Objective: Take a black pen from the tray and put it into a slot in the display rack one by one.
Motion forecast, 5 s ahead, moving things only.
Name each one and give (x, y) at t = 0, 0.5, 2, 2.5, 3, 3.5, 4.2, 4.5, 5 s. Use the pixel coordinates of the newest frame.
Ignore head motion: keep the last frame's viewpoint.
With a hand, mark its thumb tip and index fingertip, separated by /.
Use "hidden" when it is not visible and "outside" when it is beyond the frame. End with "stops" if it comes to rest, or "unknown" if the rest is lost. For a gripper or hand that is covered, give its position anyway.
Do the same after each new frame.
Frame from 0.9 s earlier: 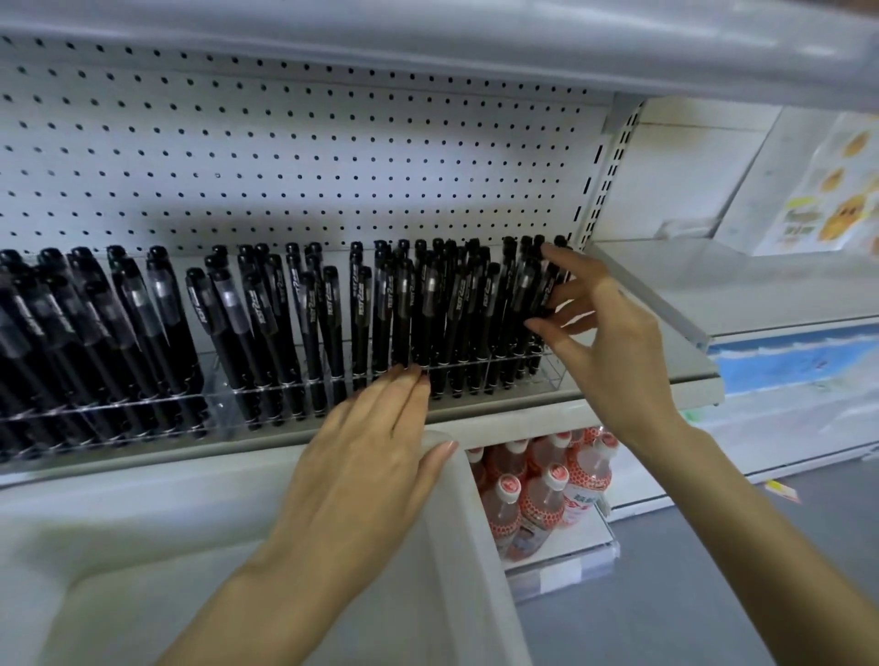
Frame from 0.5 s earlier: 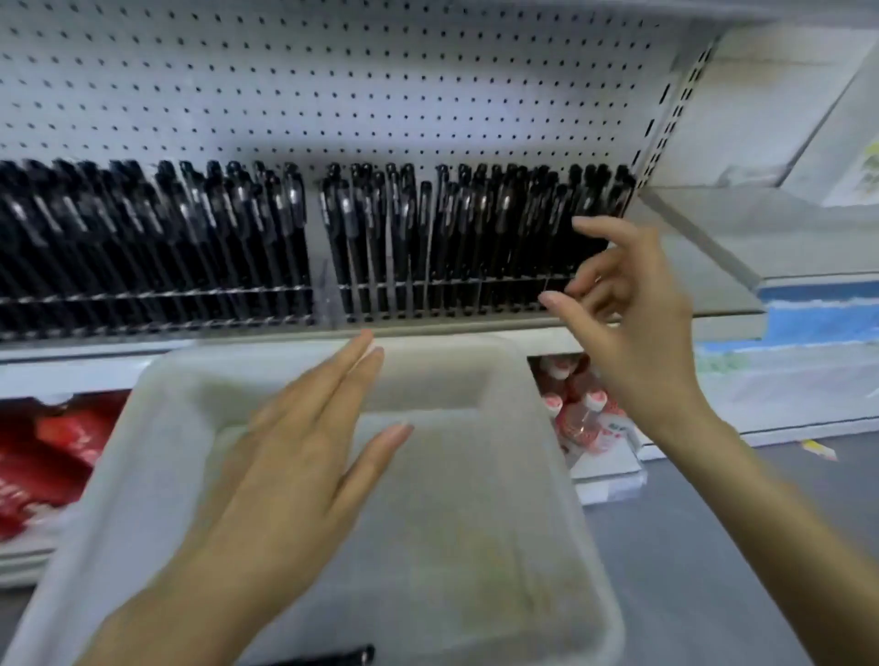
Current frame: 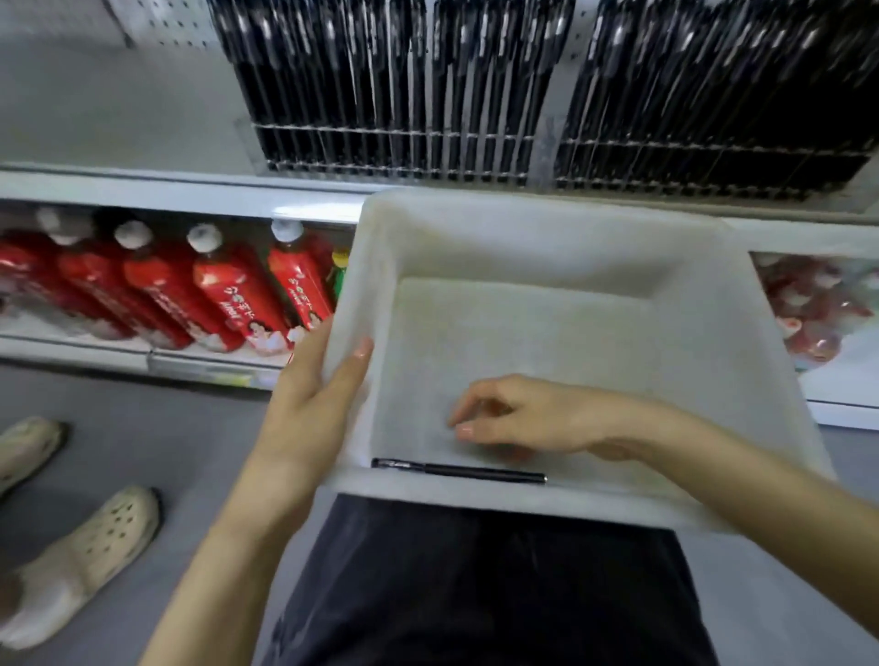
black pen: (460, 471) (476, 478) outside outside outside outside outside (868, 135) hidden
left hand: (365, 339)/(374, 309) (367, 356)/(382, 323) (766, 167)/(747, 148) outside/(841, 124) (824, 204)/(772, 181) (825, 201)/(773, 175) (829, 204)/(772, 185) (843, 200)/(782, 182) (630, 242)/(594, 181)
right hand: (450, 430)/(449, 428) (437, 473)/(453, 484) outside outside outside outside outside outside (660, 268)/(646, 247)

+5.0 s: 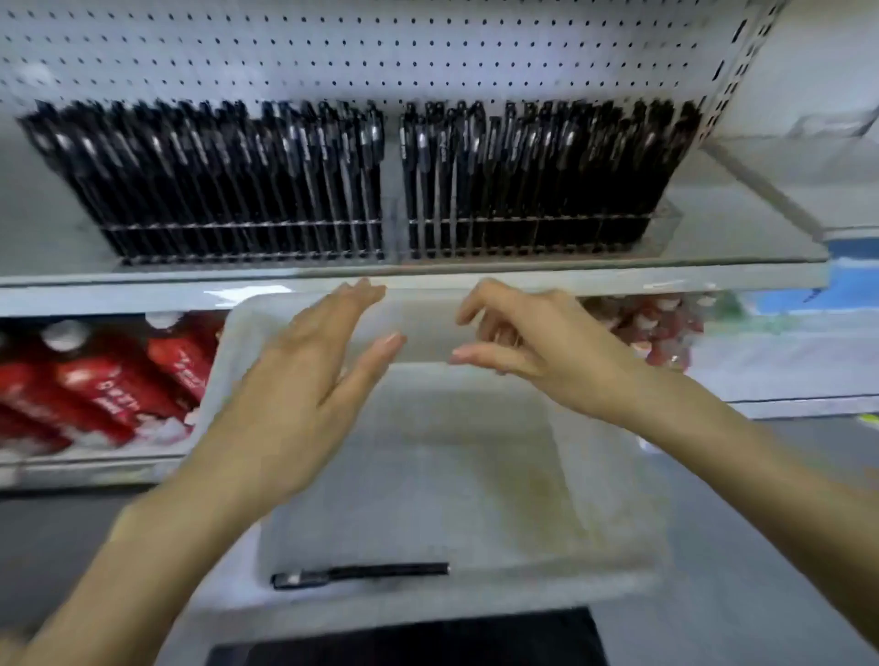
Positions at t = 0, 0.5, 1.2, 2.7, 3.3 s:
black pen: (361, 573) (311, 611) (304, 499) (741, 120) (692, 165)
left hand: (403, 339)/(395, 275) (207, 496)/(216, 447) (184, 429)/(164, 370) (611, 283)/(578, 248) (617, 284)/(581, 249)
right hand: (452, 348)/(464, 319) (263, 578)/(325, 582) (301, 470)/(286, 481) (727, 108)/(770, 58) (677, 175)/(697, 121)

